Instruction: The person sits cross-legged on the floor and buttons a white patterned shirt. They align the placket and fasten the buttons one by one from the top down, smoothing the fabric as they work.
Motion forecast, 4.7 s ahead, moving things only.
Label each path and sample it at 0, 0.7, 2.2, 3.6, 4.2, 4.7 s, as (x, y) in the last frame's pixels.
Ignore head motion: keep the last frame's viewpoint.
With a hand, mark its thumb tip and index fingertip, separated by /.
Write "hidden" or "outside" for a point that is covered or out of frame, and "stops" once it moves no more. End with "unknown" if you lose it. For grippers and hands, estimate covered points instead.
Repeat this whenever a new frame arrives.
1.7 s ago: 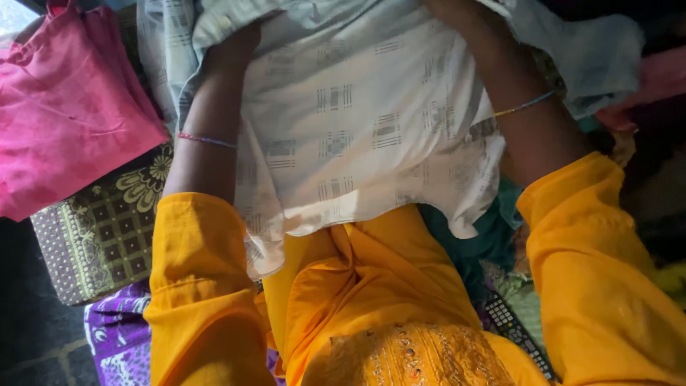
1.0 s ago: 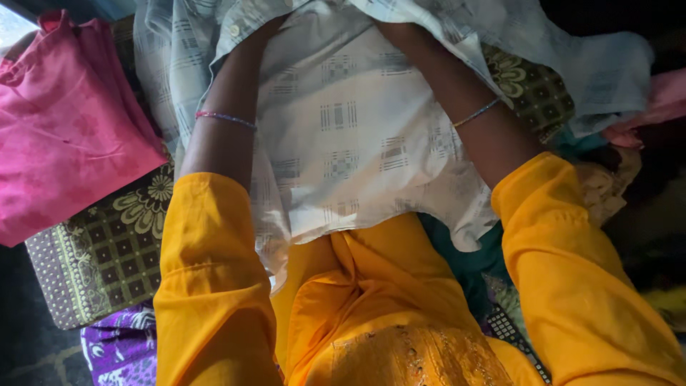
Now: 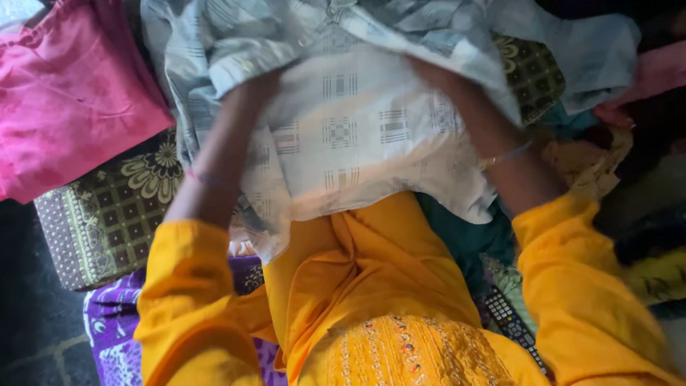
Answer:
white patterned shirt: (345, 75) (345, 104) (341, 116) (333, 153) (336, 167) (344, 170)
left hand: (291, 51)/(284, 21) (268, 118)/(253, 101) (300, 194)/(274, 153) (224, 305)/(222, 280) (230, 283)/(236, 268) (229, 373)/(234, 383)
right hand: (401, 43)/(404, 35) (440, 90)/(443, 91) (409, 171)/(425, 134) (410, 236)/(411, 230) (505, 252)/(496, 247) (511, 296)/(491, 279)

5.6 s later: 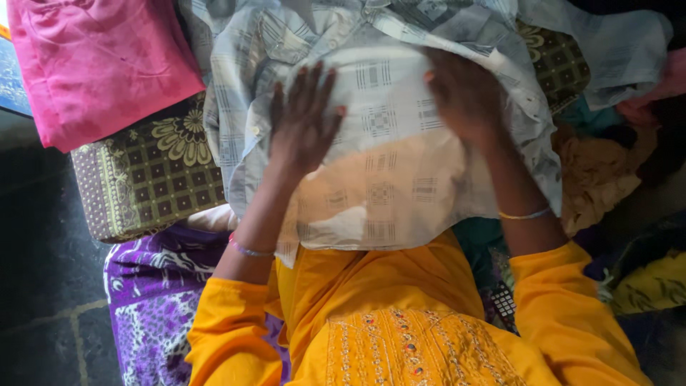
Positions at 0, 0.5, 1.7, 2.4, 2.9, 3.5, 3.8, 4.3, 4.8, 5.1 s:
left hand: (343, 108)/(328, 68) (403, 90)/(393, 52) (341, 12)/outside (336, 3)/outside (292, 27)/outside (338, 97)/(331, 61) (293, 104)/(285, 94) (319, 185)/(295, 136) outside (277, 319)/(274, 322)
right hand: (432, 78)/(431, 58) (402, 68)/(402, 49) (391, 1)/outside (414, 9)/outside (405, 24)/outside (382, 92)/(392, 55) (468, 80)/(476, 76) (444, 146)/(462, 117) (427, 312)/(395, 286) outside

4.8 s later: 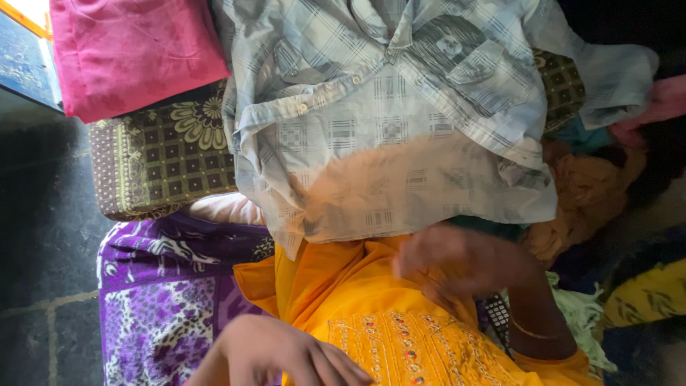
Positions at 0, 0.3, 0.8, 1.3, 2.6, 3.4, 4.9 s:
white patterned shirt: (390, 96) (390, 96) (390, 96) (382, 93) (393, 78) (393, 61) (397, 58)
left hand: outside (283, 306)/(279, 310) (287, 304)/(283, 305) (295, 326)/(287, 326) outside/(392, 2) outside outside
right hand: (432, 303)/(402, 278) outside/(440, 375) (487, 385)/(453, 382) (427, 121)/(431, 115) outside outside outside

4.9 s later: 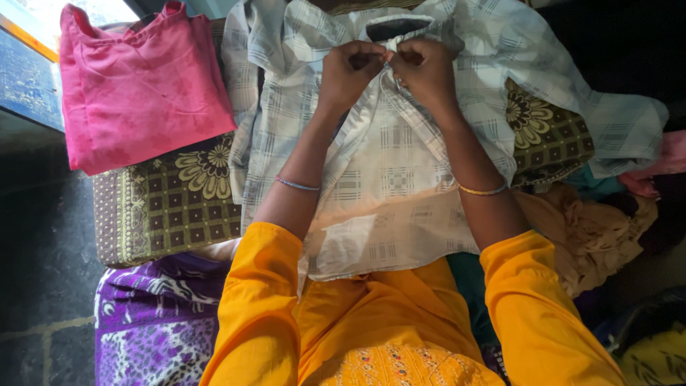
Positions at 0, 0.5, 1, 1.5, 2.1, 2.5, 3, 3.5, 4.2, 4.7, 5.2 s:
right hand: (387, 55)/(392, 58) (394, 58)/(391, 58) (393, 53)/(391, 56) (386, 64)/(391, 59) (383, 61)/(387, 59) (382, 67)/(393, 59) (381, 64)/(390, 58) (382, 67)/(392, 57) (382, 75)/(391, 61) (382, 54)/(389, 52) (385, 57)/(396, 54)

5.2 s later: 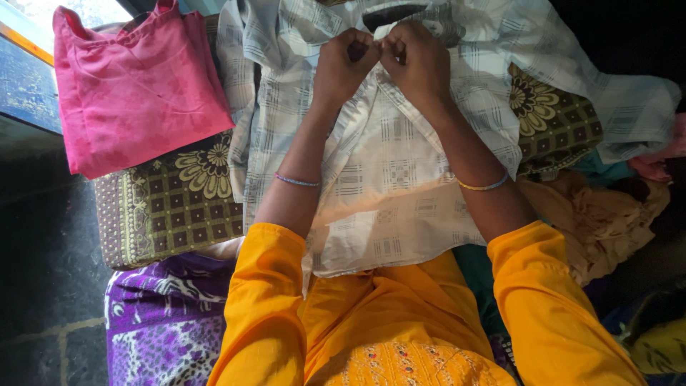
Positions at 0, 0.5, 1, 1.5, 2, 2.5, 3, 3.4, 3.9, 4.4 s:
left hand: (377, 45)/(371, 47) (377, 41)/(368, 48) (378, 42)/(375, 47) (369, 35)/(368, 36) (375, 43)/(368, 41) (381, 102)/(374, 58) (381, 100)/(367, 94) (366, 104)/(359, 101) (387, 56)/(382, 53) (362, 55)/(357, 49)
right hand: (381, 47)/(393, 43) (381, 37)/(390, 33) (382, 39)/(392, 37) (396, 36)/(397, 40) (384, 62)/(395, 60) (390, 72)/(392, 60) (407, 85)/(420, 88) (405, 86)/(426, 98) (403, 88)/(425, 101) (414, 98)/(426, 100)

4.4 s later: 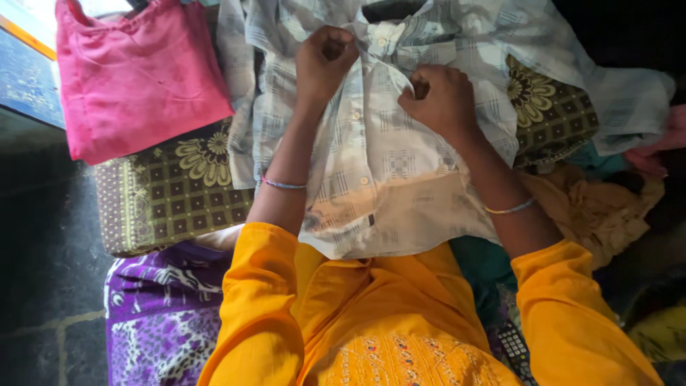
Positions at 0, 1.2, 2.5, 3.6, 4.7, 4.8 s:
left hand: (353, 48)/(348, 41) (355, 59)/(360, 47) (360, 62)/(360, 55) (357, 58)/(351, 60) (359, 60)/(343, 35) (361, 64)/(351, 37)
right hand: (406, 92)/(418, 93) (363, 58)/(369, 60) (370, 60)/(369, 58) (364, 67)/(367, 62) (367, 68)/(375, 62) (369, 66)/(378, 62)

